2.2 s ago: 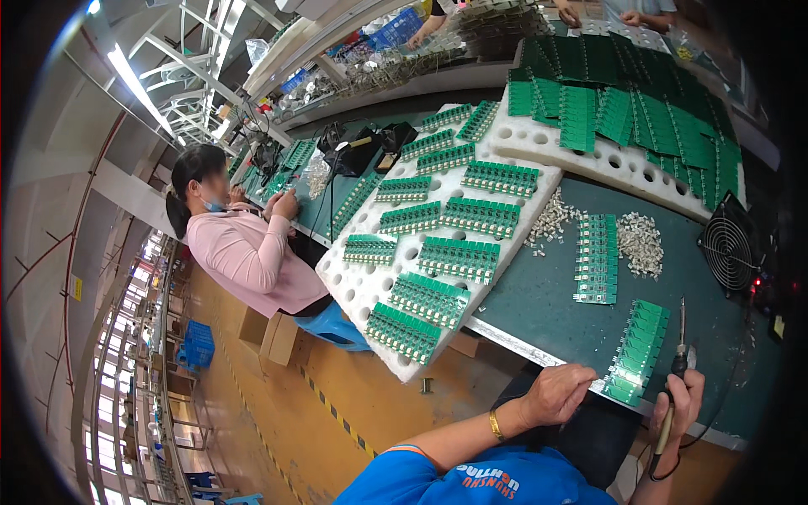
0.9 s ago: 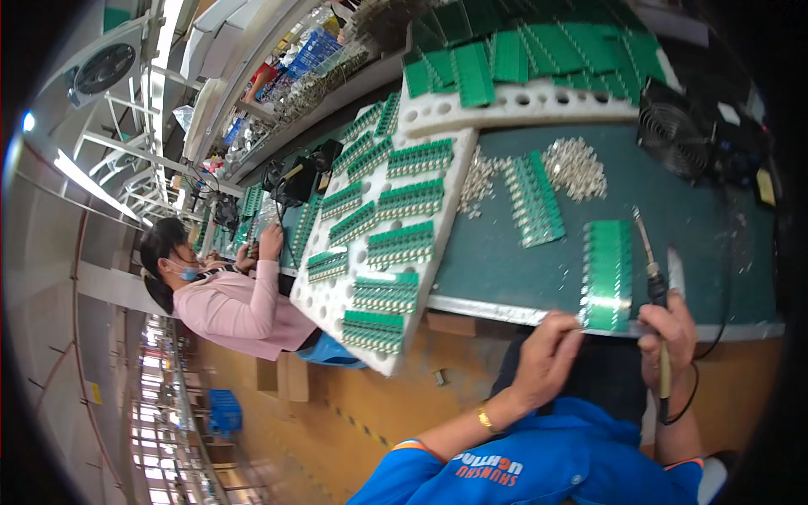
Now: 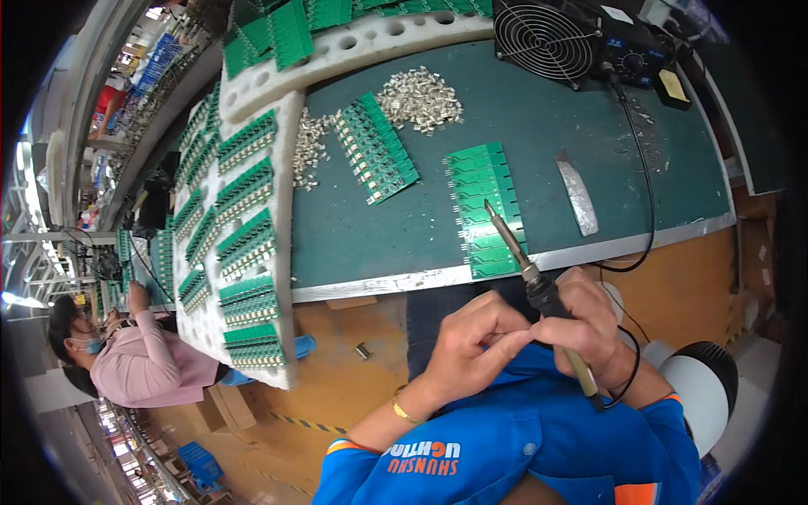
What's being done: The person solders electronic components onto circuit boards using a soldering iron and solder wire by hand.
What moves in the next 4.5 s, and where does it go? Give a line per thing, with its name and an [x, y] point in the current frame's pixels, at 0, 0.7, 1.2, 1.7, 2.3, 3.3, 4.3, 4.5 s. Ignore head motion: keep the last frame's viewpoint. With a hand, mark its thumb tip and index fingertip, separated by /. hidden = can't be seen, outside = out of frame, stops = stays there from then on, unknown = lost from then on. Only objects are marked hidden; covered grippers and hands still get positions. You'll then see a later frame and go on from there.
soldering iron with gold handle: [544, 297] [567, 285] [560, 296] [546, 322] [543, 321] [538, 322] stops
left hand: [530, 334]/[521, 329] [447, 302]/[442, 296] [432, 293]/[429, 289] [439, 295]/[436, 288] [440, 294]/[438, 290] [441, 295]/[439, 290] stops
right hand: [534, 334]/[531, 327] [546, 318]/[554, 305] [555, 348]/[566, 305] [538, 341]/[546, 323] [535, 332]/[543, 319] [522, 347]/[537, 318] [521, 361]/[536, 325] [520, 364]/[536, 325]

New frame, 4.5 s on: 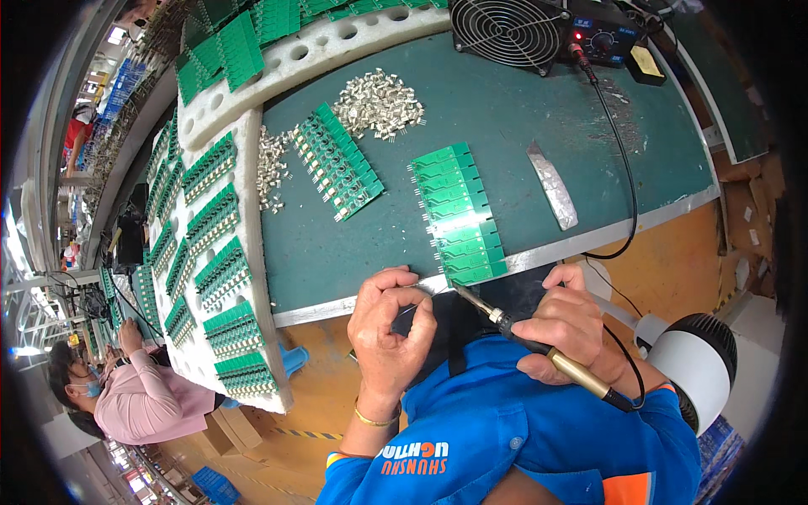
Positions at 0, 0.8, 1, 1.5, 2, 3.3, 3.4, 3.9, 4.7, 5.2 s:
soldering iron with gold handle: [518, 331] [522, 334] [520, 334] [518, 334] [525, 331] [512, 339] [512, 339] [534, 334] [514, 336] [520, 339]
short piece of solder wire: [437, 292] [436, 293] [438, 293] [440, 292] [422, 288] stops
left hand: [425, 304]/[421, 300] [426, 306]/[422, 300] [425, 305]/[423, 299] [428, 302]/[425, 297] [409, 297]/[405, 296] [414, 292]/[409, 291] stops
right hand: [506, 369]/[519, 329] [515, 377]/[523, 330] [512, 376]/[521, 330] [509, 377]/[518, 331] [520, 372]/[527, 330] [495, 370]/[512, 338] [495, 369]/[513, 338] [521, 373]/[536, 334] [502, 371]/[517, 335] [509, 369]/[523, 337]

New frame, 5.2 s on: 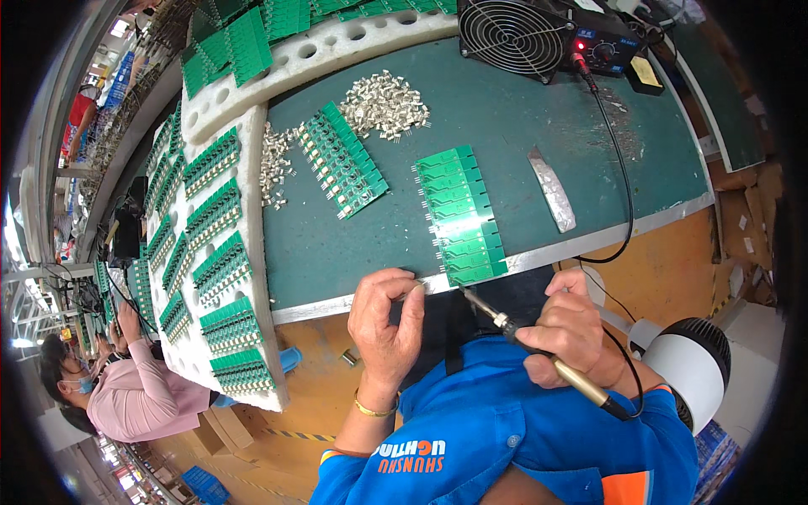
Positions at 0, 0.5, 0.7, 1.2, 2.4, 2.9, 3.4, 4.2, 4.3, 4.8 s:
soldering iron with gold handle: [520, 337] [512, 281] [489, 264] [503, 254] [539, 255] [551, 315] [543, 325] [536, 328] [537, 328] [550, 313]
green circuit board panel: [460, 215] [460, 215] [460, 215] [460, 215] [473, 209] [454, 203] [446, 214] [435, 206] [433, 206] [427, 210]
short piece of solder wire: [424, 282] [405, 290] [417, 300] [406, 237] [452, 220] [439, 226] [435, 238] [430, 240] [428, 239] [410, 237]
left hand: [418, 287]/[410, 286] [405, 294]/[397, 299] [424, 301]/[414, 301] [409, 247]/[423, 245] [454, 223]/[455, 251] [438, 230]/[447, 247] [431, 244]/[439, 255] [427, 248]/[432, 251] [424, 247]/[428, 248] [408, 246]/[420, 245]
right hand: [509, 366]/[523, 335] [490, 331]/[500, 300] [489, 295]/[481, 283] [497, 284]/[492, 270] [528, 302]/[535, 271] [561, 340]/[550, 316] [552, 342]/[543, 325] [538, 341]/[533, 335] [540, 340]/[535, 335] [558, 331]/[550, 320]

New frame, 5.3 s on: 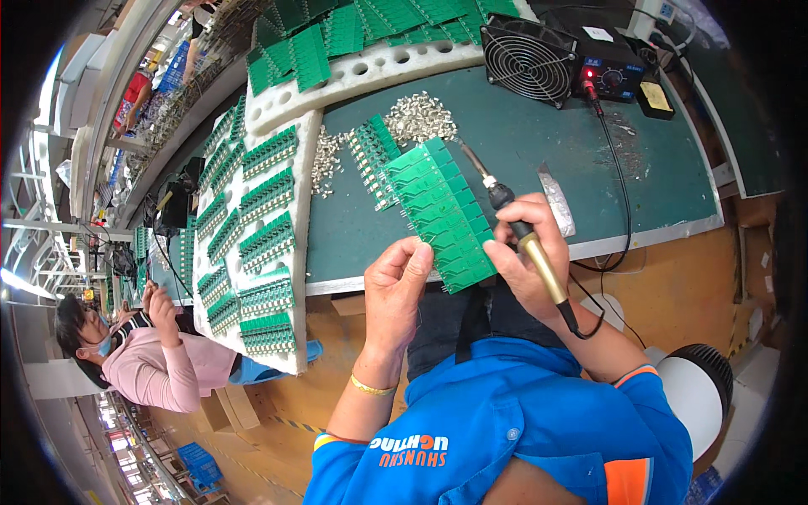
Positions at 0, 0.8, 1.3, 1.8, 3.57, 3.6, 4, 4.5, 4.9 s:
soldering iron with gold handle: [505, 202] [506, 167] [498, 168] [504, 175] [515, 203] [514, 202] [511, 203] [520, 152] [514, 161]
green circuit board panel: [441, 215] [451, 173] [443, 177] [447, 176] [451, 191] [451, 191] [452, 196] [471, 219] [467, 226]
left hand: [424, 246]/[435, 247] [424, 252]/[427, 237] [430, 253]/[428, 236] [428, 253]/[426, 237] [457, 259]/[453, 238] [457, 259]/[453, 238] [459, 264]/[452, 240] [468, 282]/[465, 260] [466, 288]/[462, 267]
right hand: [485, 247]/[500, 217] [480, 207]/[501, 181] [475, 207]/[496, 180] [476, 212]/[498, 189] [479, 235]/[507, 220] [479, 235]/[507, 220] [477, 238]/[506, 216] [490, 195]/[516, 163] [483, 203]/[508, 177]

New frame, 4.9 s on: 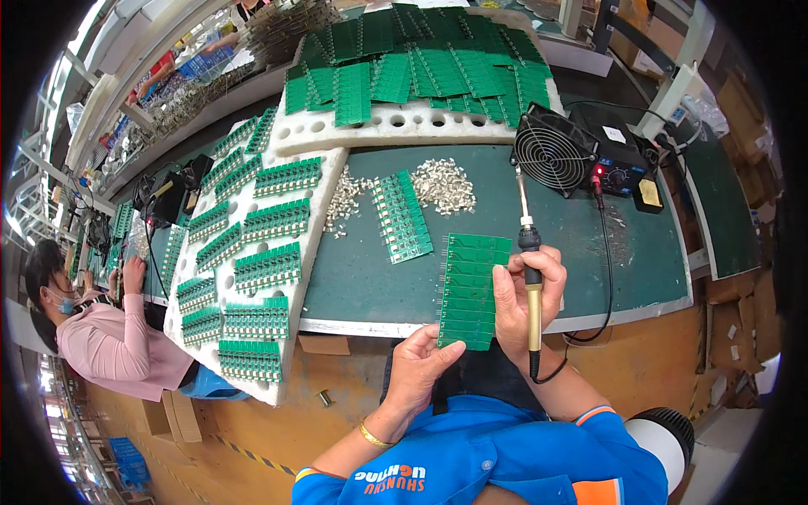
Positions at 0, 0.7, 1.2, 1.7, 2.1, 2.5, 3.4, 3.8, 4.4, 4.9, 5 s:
soldering iron with gold handle: [529, 241] [523, 244] [523, 244] [525, 253] [526, 258] [524, 257] [513, 253] [511, 252] [508, 253] [505, 255] [513, 257]
green circuit board panel: [473, 290] [471, 294] [472, 297] [476, 306] [477, 308] [476, 308] [471, 306] [471, 305] [470, 305] stops
left hand: [460, 346]/[458, 326] [461, 348]/[457, 328] [463, 353]/[457, 331] [462, 366]/[458, 338] [462, 366]/[455, 337] [462, 368]/[454, 338] [464, 366]/[453, 335] [464, 366]/[452, 334] [463, 366]/[452, 336] [460, 360]/[451, 331] [455, 361]/[450, 332]
right hand: [494, 273]/[523, 254] [493, 271]/[517, 255] [496, 272]/[518, 255] [500, 280]/[521, 262] [501, 285]/[521, 266] [500, 283]/[519, 265] [496, 280]/[505, 263] [495, 278]/[504, 263] [494, 279]/[501, 263] [492, 282]/[500, 265] [501, 283]/[508, 267]

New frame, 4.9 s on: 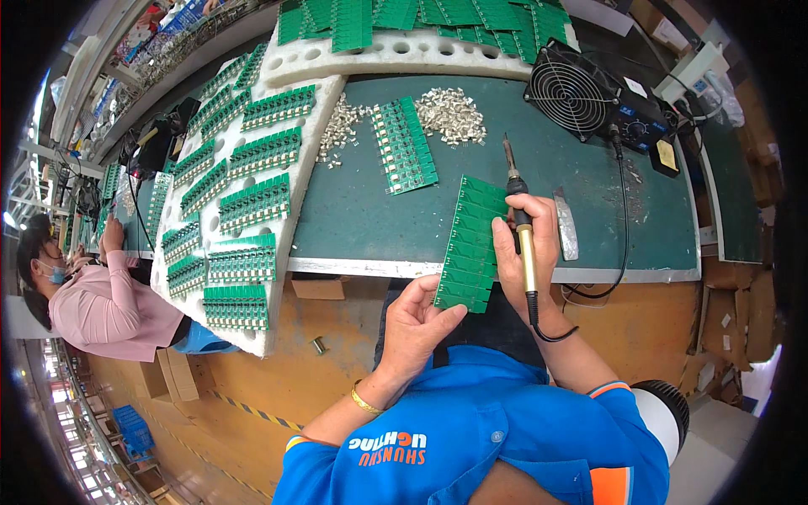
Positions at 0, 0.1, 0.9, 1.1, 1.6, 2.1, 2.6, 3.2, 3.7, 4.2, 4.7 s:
soldering iron with gold handle: [518, 192] [526, 195] [520, 300] [519, 300] [519, 300] [539, 302] [555, 284] [535, 292] [527, 291] [527, 291] [548, 289]
right hand: [501, 221]/[512, 201] [512, 222]/[520, 205] [534, 321]/[522, 307] [533, 321]/[520, 306] [533, 321]/[519, 306] [551, 321]/[540, 308] [576, 306]/[561, 288] [552, 311]/[542, 296] [540, 313]/[531, 297] [537, 318]/[529, 299] [557, 313]/[550, 299]

